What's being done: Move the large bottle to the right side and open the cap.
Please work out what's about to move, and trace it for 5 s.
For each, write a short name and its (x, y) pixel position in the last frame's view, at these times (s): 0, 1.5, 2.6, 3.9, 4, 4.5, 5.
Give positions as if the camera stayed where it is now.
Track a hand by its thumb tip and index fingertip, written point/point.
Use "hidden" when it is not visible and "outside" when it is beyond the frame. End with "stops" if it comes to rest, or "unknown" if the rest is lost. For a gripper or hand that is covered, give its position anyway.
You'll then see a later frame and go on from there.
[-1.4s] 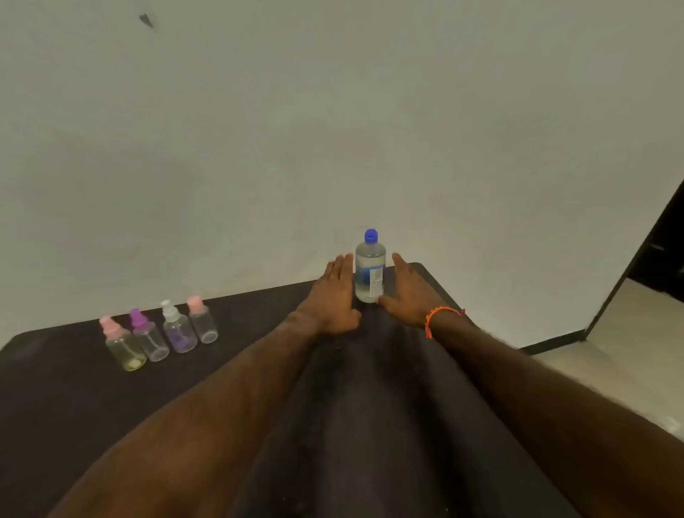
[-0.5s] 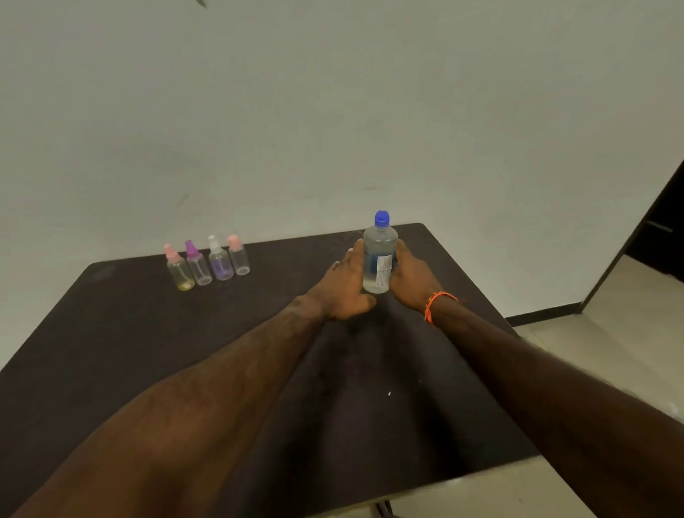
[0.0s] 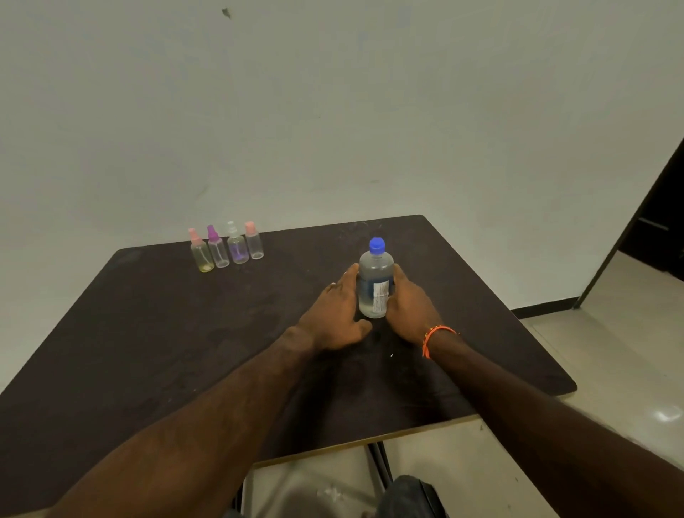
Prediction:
small clear bottle (pink screw cap): (254, 246) (254, 246) (251, 270) (233, 332) stops
pink screw cap: (250, 228) (250, 228) (247, 251) (227, 310) (226, 309) (240, 308) (229, 307)
small bottle with purple label: (238, 249) (238, 249) (235, 274) (213, 338) stops
white spray top with tube: (233, 229) (233, 229) (228, 251) (204, 311) stops
small clear spray bottle: (219, 253) (219, 253) (219, 278) (192, 344) stops
purple spray top with tube: (213, 233) (213, 233) (213, 256) (183, 319) (180, 318) stops
small yellowish bottle with pink spray top: (202, 253) (202, 253) (202, 278) (171, 344) (167, 345) (145, 353) (148, 355)
left hand: (371, 323)/(365, 268) (215, 261)/(187, 233) (222, 282)/(222, 272) (197, 354)/(193, 336) (196, 355)/(192, 334) (164, 356)/(144, 313) (195, 283)/(174, 238)
right hand: (377, 298)/(379, 268) (252, 265)/(260, 227) (239, 275)/(234, 262) (219, 342)/(213, 317) (219, 343)/(212, 314) (233, 347)/(245, 290) (301, 305)/(291, 275)

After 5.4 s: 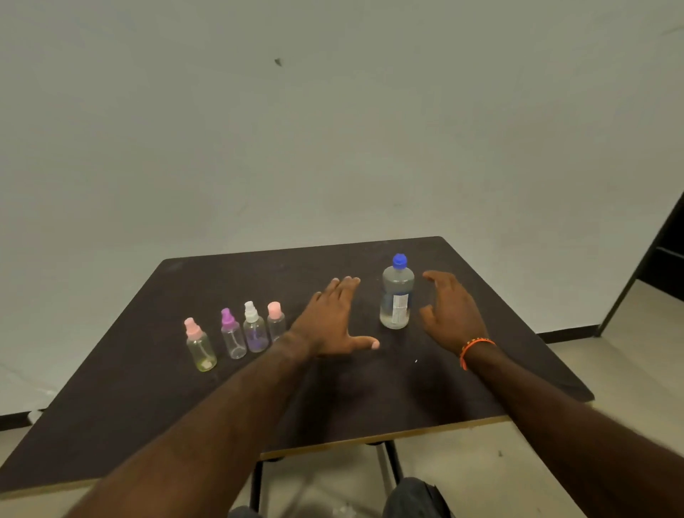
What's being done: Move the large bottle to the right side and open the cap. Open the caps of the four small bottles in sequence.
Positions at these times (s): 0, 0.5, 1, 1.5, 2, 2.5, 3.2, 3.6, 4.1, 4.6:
large clear labeled bottle: (397, 297) (396, 296) (379, 313) (378, 315) (378, 315) (378, 314) (379, 313) (390, 308) (403, 296) (399, 296)
blue screw cap: (400, 261) (399, 262) (381, 277) (381, 273) (380, 276) (380, 276) (386, 261) (450, 320) (444, 329) (442, 332)
left hand: (379, 341)/(355, 277) (406, 310)/(388, 280) (390, 323)/(372, 291) (392, 322)/(373, 294) (392, 322)/(374, 294) (392, 322)/(374, 294) (393, 322)/(373, 293) (404, 314)/(382, 288) (411, 304)/(390, 277) (371, 295)/(350, 241)
right hand: (430, 312)/(427, 278) (408, 307)/(405, 281) (404, 318)/(394, 298) (365, 277)/(380, 278) (378, 283)/(367, 265) (379, 285)/(373, 270) (386, 268)/(378, 255) (445, 330)/(451, 321) (430, 334)/(443, 329) (410, 300)/(424, 304)

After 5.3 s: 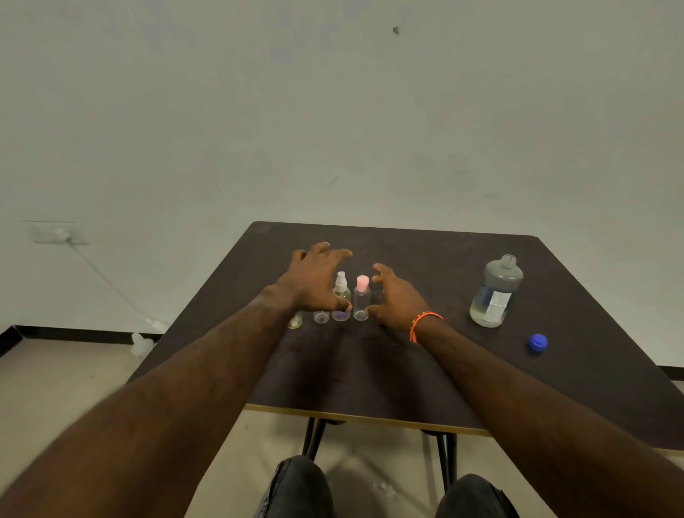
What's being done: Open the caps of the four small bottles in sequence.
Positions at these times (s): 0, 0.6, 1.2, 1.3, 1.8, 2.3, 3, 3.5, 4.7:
small clear bottle (pink screw cap): (361, 304) (393, 314) (428, 335) (427, 334) (423, 333) (423, 333) (425, 331) (425, 328) (414, 293)
pink screw cap: (362, 283) (392, 291) (431, 311) (431, 310) (428, 311) (429, 309) (431, 310) (432, 296) hidden
left hand: (348, 305)/(347, 250) (381, 310)/(378, 260) (433, 341)/(425, 311) (431, 338)/(422, 316) (428, 337)/(421, 319) (427, 336)/(420, 320) (429, 336)/(423, 318) (426, 333)/(418, 322) (415, 300)/(404, 294)
right hand: (367, 314)/(377, 267) (393, 315)/(399, 296) (429, 334)/(431, 315) (429, 327)/(432, 316) (429, 314)/(423, 311) (424, 311)/(420, 308) (437, 312)/(420, 305) (434, 299)/(422, 294) (448, 312)/(461, 308)

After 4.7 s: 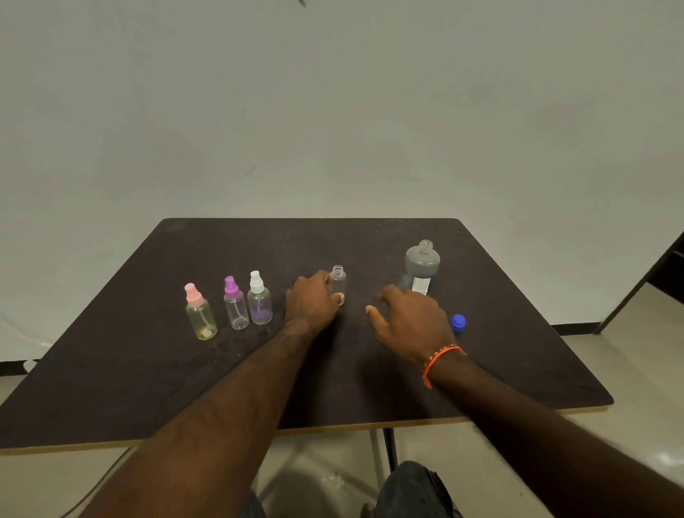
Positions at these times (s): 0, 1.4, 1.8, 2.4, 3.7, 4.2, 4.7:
small bottle with purple label: (260, 307) (272, 312) (315, 333) (323, 337) (323, 334) (323, 329) (360, 324)
white spray top with tube: (256, 281) (270, 287) (318, 306) (323, 308) (324, 302) (322, 293) (442, 295)
left hand: (341, 294)/(329, 288) (250, 300)/(253, 260) (290, 326)/(296, 266) (330, 346)/(318, 331) (327, 331)/(320, 312) (329, 331)/(318, 306) (370, 327)/(355, 304)
right hand: (369, 305)/(383, 299) (267, 310)/(274, 287) (314, 339)/(319, 311) (311, 314)/(324, 306) (318, 316)/(316, 304) (323, 303)/(313, 292) (436, 302)/(441, 304)

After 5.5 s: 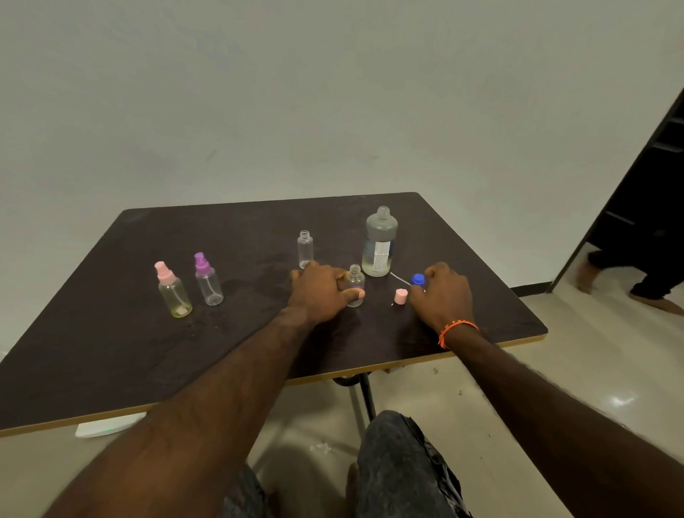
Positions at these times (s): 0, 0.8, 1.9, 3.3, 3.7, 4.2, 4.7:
small bottle with purple label: (354, 287) (282, 256) stops
white spray top with tube: (411, 285) (417, 302) stops
small clear spray bottle: (208, 287) (208, 287) (208, 289) (292, 297) stops
purple spray top with tube: (202, 263) (202, 263) (198, 263) (286, 267) (288, 264) stops
left hand: (361, 286)/(345, 275) (288, 259)/(275, 260) (191, 280)/(178, 232) (293, 294)/(289, 285) (295, 286)/(290, 285) stops
right hand: (412, 286)/(424, 276) (312, 276)/(313, 270) (210, 292)/(211, 254) (286, 276)/(300, 283) (286, 274)/(298, 273) (279, 271)/(291, 265) (284, 272)/(298, 269)

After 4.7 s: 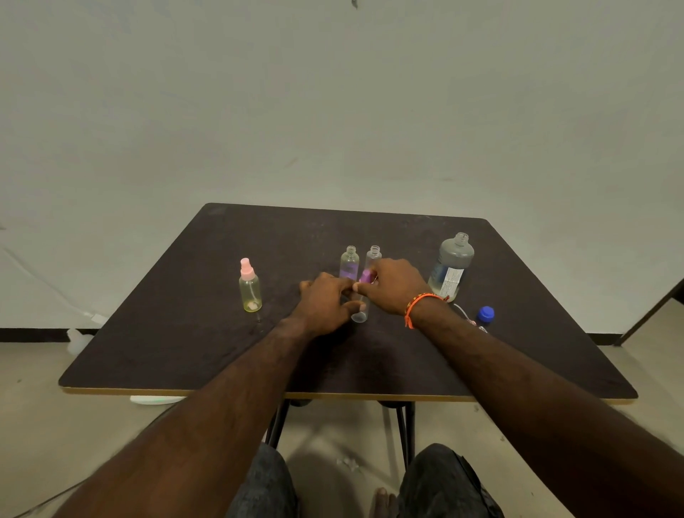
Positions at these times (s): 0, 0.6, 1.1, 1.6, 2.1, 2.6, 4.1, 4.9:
small clear spray bottle: (359, 307) (366, 302) (406, 303) (402, 302) (356, 291) (326, 265) stops
purple spray top with tube: (366, 277) (424, 257) (453, 319) (447, 321) hidden hidden (393, 338) hidden
small yellowish bottle with pink spray top: (249, 287) (249, 287) (249, 287) (249, 287) (249, 287) (249, 287) (261, 288) (341, 302)
left hand: (361, 301)/(355, 297) (367, 298)/(361, 293) (409, 300)/(401, 292) (406, 298)/(395, 291) (357, 287)/(347, 277) (328, 261)/(317, 257) (273, 283)/(263, 272) (354, 300)/(349, 283)
right hand: (356, 285)/(369, 284) (413, 258)/(416, 258) (449, 315)/(459, 314) (436, 319)/(452, 308) (406, 311)/(419, 300) (378, 301)/(383, 295) (284, 306)/(286, 281) (359, 314)/(352, 289)

